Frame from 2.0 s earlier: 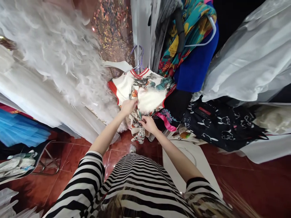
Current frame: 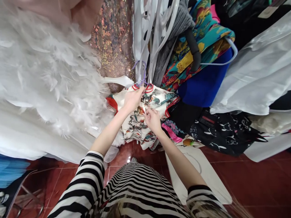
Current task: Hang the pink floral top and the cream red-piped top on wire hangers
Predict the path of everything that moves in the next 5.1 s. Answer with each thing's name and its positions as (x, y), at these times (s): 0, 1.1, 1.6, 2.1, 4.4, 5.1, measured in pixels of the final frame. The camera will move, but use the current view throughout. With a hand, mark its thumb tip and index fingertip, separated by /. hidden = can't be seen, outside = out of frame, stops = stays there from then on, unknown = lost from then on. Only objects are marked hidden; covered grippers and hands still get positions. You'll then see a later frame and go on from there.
cream floral top with red piping: (144, 110) (138, 112) (139, 111) (145, 108) (142, 112) (145, 111)
left hand: (141, 95)/(143, 93) (138, 90)/(141, 89) (136, 90)/(137, 90) (135, 90)/(135, 86) (105, 98)/(108, 96) (106, 105)/(108, 100)
right hand: (143, 114)/(144, 117) (140, 101)/(141, 104) (139, 97)/(141, 97) (156, 87)/(155, 91) unknown

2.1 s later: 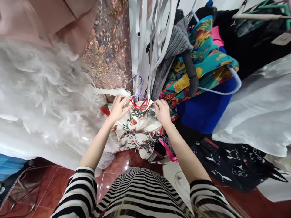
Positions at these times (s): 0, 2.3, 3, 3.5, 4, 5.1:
left hand: (130, 105)/(131, 100) (98, 109)/(103, 106) (101, 115)/(104, 110) (113, 112)/(116, 103) (115, 106)/(116, 103) (114, 105)/(116, 104)

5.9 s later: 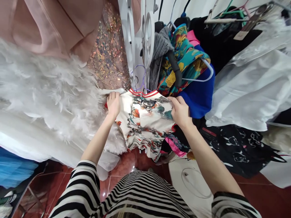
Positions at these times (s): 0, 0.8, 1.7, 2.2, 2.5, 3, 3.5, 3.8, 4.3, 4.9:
cream floral top with red piping: (143, 118) (145, 120) (148, 119) (149, 118) (150, 118) (149, 118) (149, 119) (147, 117) (146, 125) (131, 136)
purple wire hanger: (144, 84) (145, 80) (147, 76) (147, 74) (147, 71) (146, 72) (146, 71) (144, 71) (146, 89) (128, 111)
left hand: (117, 97)/(120, 96) (119, 96)/(124, 95) (120, 95)/(126, 95) (121, 95)/(127, 95) (121, 95)/(128, 94) (121, 95)/(127, 94) (120, 93)/(127, 93) (120, 92)/(126, 92) (121, 104)/(127, 103) (131, 124)/(135, 119)
right hand: (172, 104)/(164, 98) (157, 92)/(155, 93) (145, 82)/(144, 80) (143, 77)/(139, 77) (140, 67)/(139, 64) (145, 65)/(135, 54) (143, 63)/(138, 55) (149, 65)/(142, 60) (144, 81)/(140, 80) (121, 103)/(121, 107)

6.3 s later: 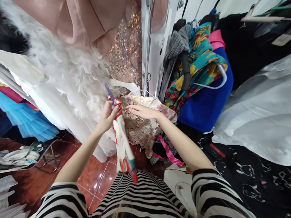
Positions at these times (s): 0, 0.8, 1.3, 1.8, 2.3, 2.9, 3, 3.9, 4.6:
cream floral top with red piping: (123, 142) (142, 115) (139, 109) (138, 112) (138, 113) (139, 116) stops
purple wire hanger: (112, 99) (133, 85) (133, 79) (143, 88) stops
left hand: (119, 106)/(115, 106) (126, 92)/(127, 90) (125, 86)/(129, 83) (131, 91)/(135, 90) (124, 92)/(125, 95) (117, 97)/(116, 100) (117, 97)/(116, 100) (123, 100)/(125, 93) (124, 100)/(124, 94)
right hand: (126, 111)/(121, 113) (154, 96)/(148, 94) (153, 88)/(148, 87) (158, 96)/(156, 99) (160, 100)/(159, 103) (164, 105)/(166, 109) (165, 105)/(166, 109) (170, 111)/(167, 109) (170, 110)/(167, 110)

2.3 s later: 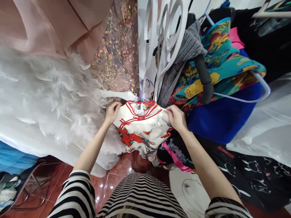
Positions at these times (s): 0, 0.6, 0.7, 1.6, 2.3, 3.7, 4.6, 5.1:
cream floral top with red piping: (142, 128) (142, 130) (142, 130) (141, 131) (139, 130) (135, 130) (141, 131) (141, 130)
left hand: (121, 105)/(122, 108) (111, 110)/(111, 114) (111, 110)/(110, 114) (120, 114)/(121, 105) stops
right hand: (165, 110)/(163, 114) (170, 114)/(171, 119) (171, 114)/(171, 119) (176, 120)/(171, 116) (177, 119)/(171, 118) (175, 120)/(171, 118) (182, 119)/(175, 118) (181, 119)/(175, 119)

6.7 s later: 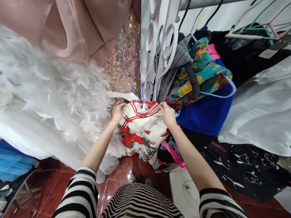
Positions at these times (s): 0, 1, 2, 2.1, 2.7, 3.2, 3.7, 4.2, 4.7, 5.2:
left hand: (125, 105)/(128, 106) (125, 110)/(124, 110) (123, 128)/(129, 118) (124, 129)/(130, 119) (125, 130)/(130, 120) (126, 129)/(129, 122) (125, 129)/(128, 123) (125, 129)/(128, 125) (125, 130)/(130, 124) (125, 129)/(129, 123)
right hand: (159, 106)/(156, 107) (155, 108)/(157, 108) (154, 128)/(153, 116) (154, 130)/(153, 117) (155, 133)/(153, 119) (155, 134)/(153, 120) (158, 135)/(151, 123) (157, 135)/(152, 125) stops

